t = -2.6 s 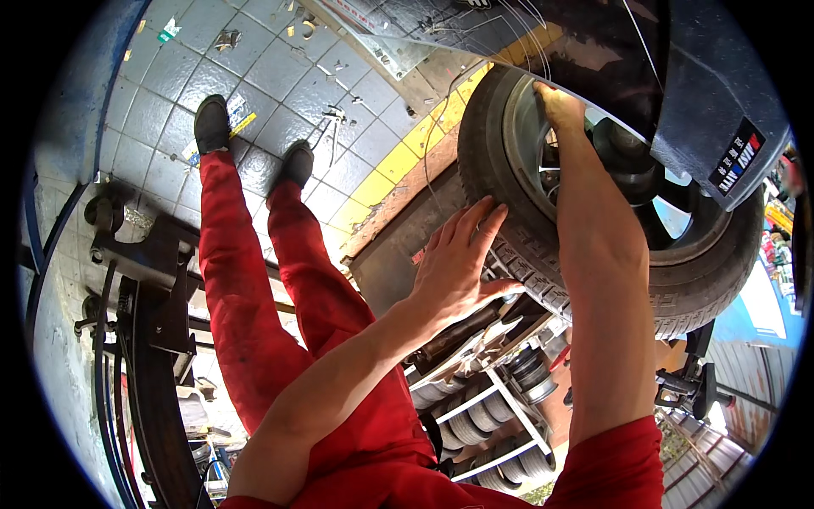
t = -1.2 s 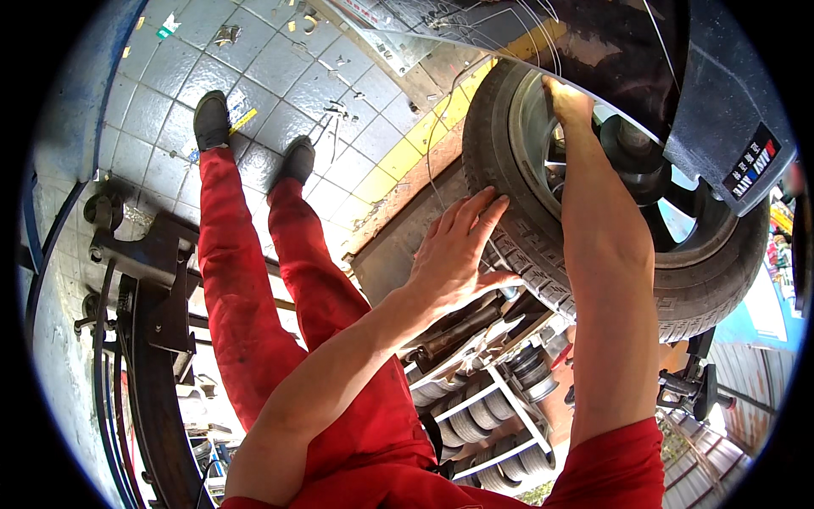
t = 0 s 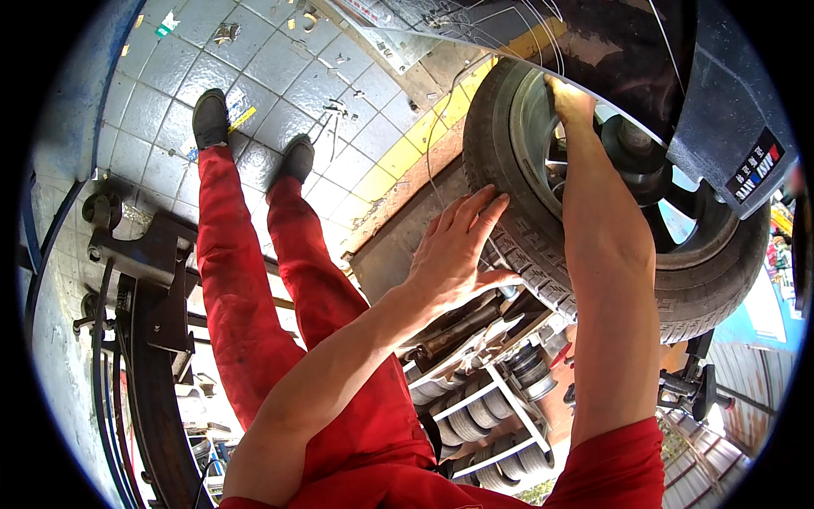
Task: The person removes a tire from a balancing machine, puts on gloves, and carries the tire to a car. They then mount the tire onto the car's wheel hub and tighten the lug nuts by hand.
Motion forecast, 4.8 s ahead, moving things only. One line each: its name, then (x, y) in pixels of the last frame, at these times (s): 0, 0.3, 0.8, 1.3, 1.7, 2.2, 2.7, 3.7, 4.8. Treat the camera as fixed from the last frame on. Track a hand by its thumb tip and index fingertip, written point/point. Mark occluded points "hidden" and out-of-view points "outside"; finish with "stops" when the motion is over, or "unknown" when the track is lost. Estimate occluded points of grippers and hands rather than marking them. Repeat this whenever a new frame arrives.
right hand: (543, 68)/(562, 66) (542, 69)/(561, 67) (542, 69)/(560, 64) (541, 72)/(561, 68) (542, 71)/(562, 68) (552, 82)/(567, 75) (546, 70)/(550, 74) (557, 85)/(552, 86) (563, 65)/(559, 67)

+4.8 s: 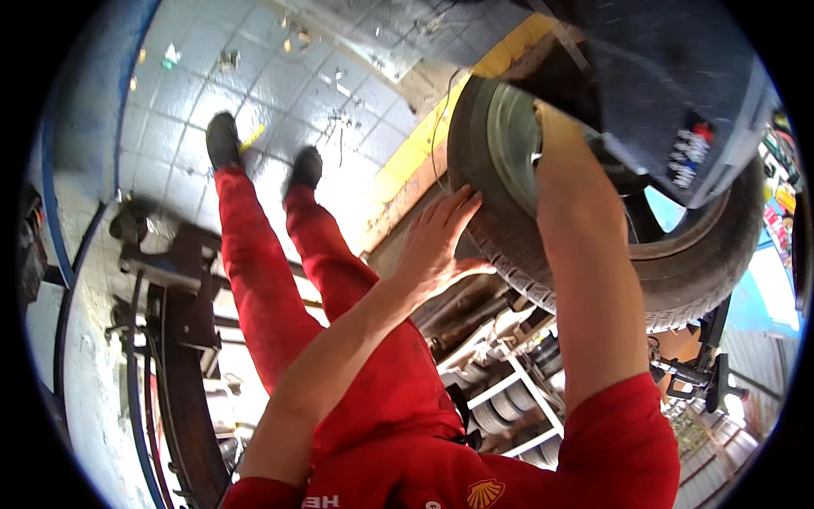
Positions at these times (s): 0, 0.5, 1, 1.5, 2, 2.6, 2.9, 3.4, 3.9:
car tire on silver alloy wheel: (608, 197) (601, 160) (621, 167) (618, 152) stops
left hand: (487, 271)/(478, 198) (467, 257)/(464, 191) (184, 193)/(166, 153) (114, 237)/(104, 218) unknown
right hand: (548, 62)/(545, 64) (531, 71)/(530, 74) (655, 280)/(662, 283) (750, 148)/(738, 159) unknown

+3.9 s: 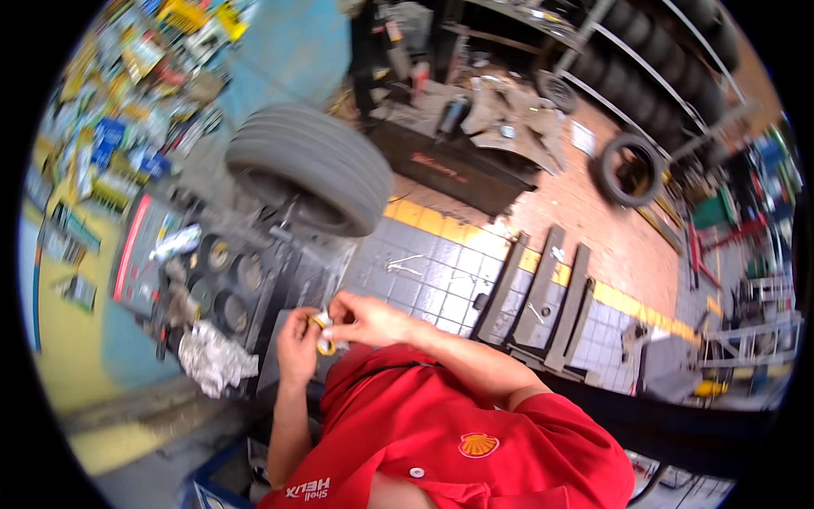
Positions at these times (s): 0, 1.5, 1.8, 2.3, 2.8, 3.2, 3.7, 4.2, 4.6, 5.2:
work glove with yellow cuff: (326, 331) (367, 280) (369, 282) (361, 282) (352, 301) (370, 289) (375, 284) (373, 283) (367, 275) (327, 271)
left hand: (316, 324)/(315, 311) (339, 317)/(345, 303) (343, 324)/(349, 299) (348, 323)/(348, 299) (333, 314)/(343, 302) (337, 297)/(348, 294) (349, 299)/(364, 303) (356, 301)/(370, 299) (344, 284)/(355, 276) (317, 267)/(329, 246)
right hand: (326, 334)/(337, 319) (345, 305)/(353, 303) (353, 317)/(361, 315) (354, 318)/(363, 312) (348, 330)/(357, 326) (347, 324)/(357, 322) (350, 319)/(357, 311) (353, 311)/(361, 308) (345, 315)/(353, 314) (323, 308)/(331, 304)

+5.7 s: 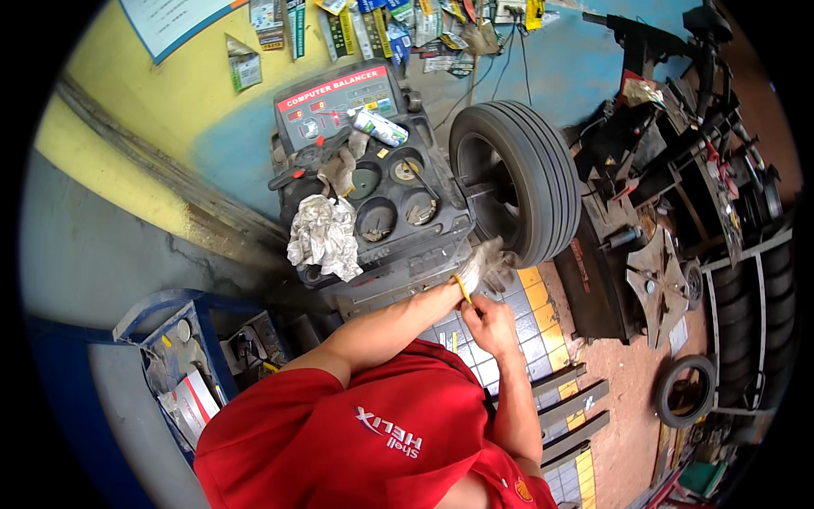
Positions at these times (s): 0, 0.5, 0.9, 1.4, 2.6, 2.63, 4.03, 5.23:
work glove with yellow cuff: (483, 267) (454, 253) hidden hidden hidden hidden hidden hidden
work glove with yellow cuff: (338, 171) (338, 171) (341, 162) (369, 137) (535, 316) (535, 315) (619, 329) hidden
left hand: (501, 241)/(512, 246) (497, 249)/(472, 257) (345, 190)/(341, 166) (359, 127)/(357, 123) (499, 304)/(504, 298) (500, 308)/(505, 302) (590, 371)/(588, 362) (631, 244)/(626, 242)
right hand: (466, 305)/(471, 312) (452, 311)/(454, 314) (514, 315)/(509, 319) (512, 312)/(508, 315) (520, 313)/(518, 330) (523, 314)/(522, 328) (633, 304)/(624, 293) (588, 259)/(588, 246)

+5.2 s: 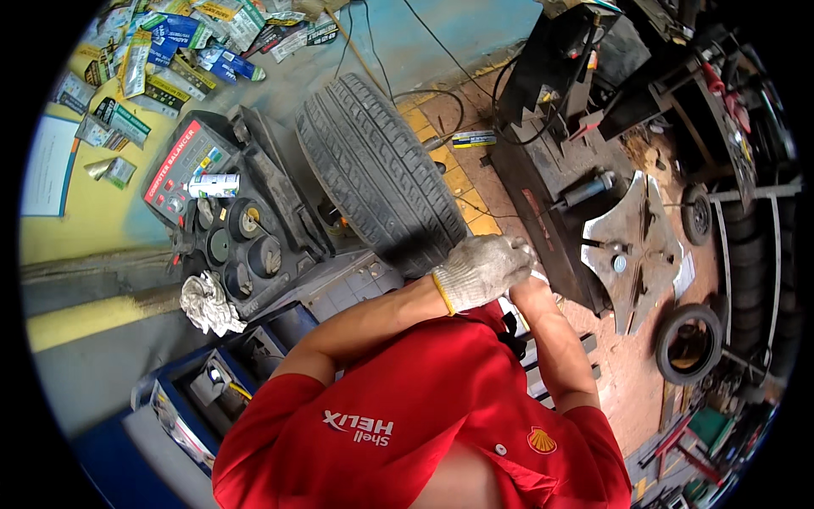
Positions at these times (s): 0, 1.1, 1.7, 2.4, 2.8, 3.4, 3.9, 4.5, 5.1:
black quick-release wing nut: hidden (423, 153) (413, 152) (439, 136) (491, 135) (582, 163) stops
left hand: (526, 275)/(524, 266) (347, 158)/(329, 156) (357, 123)/(322, 116) (339, 108)/(315, 106) (341, 114)/(314, 111) (340, 121)/(315, 114) (286, 165)/(304, 161) (302, 184)/(329, 181) (284, 189)/(307, 188)
right hand: (489, 266)/(493, 245) (413, 179)/(414, 180) (417, 177)/(425, 175) (436, 170)/(443, 169) (479, 167)/(484, 173) (553, 171)/(556, 176) (496, 188)/(492, 194) (441, 171)/(441, 165) (406, 171)/(404, 166)

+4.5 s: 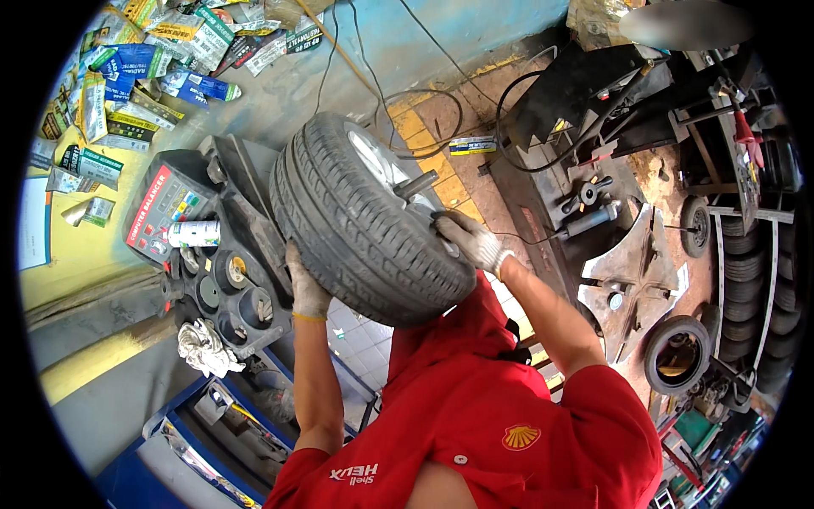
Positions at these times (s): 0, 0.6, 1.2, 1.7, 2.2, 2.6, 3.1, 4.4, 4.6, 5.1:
car tire on silver alloy wheel: (371, 219) (363, 217) (371, 201) (353, 222) (368, 221) (377, 219) (408, 189) (484, 382) (489, 384) (504, 373)
metal centering cone: (402, 192) (394, 186) (495, 163) (533, 191) (553, 181) (553, 181) (553, 181) (553, 181) (553, 181) hidden
left hand: (285, 242)/(314, 228) (267, 244)/(292, 233) (288, 217)/(311, 212) (245, 240)/(266, 229) (260, 236)/(281, 226) (281, 235)/(299, 229) (307, 183)/(332, 174) (497, 336)/(482, 315) (491, 359)/(480, 340) (496, 369)/(501, 341)
right hand: (437, 226)/(438, 212) (399, 202)/(396, 194) (500, 187)/(497, 169) (516, 193)/(528, 190) (479, 210)/(477, 219) (401, 227)/(402, 232) (429, 200)/(429, 210) (466, 367)/(478, 382) (495, 395)/(504, 402) (493, 390)/(486, 400)

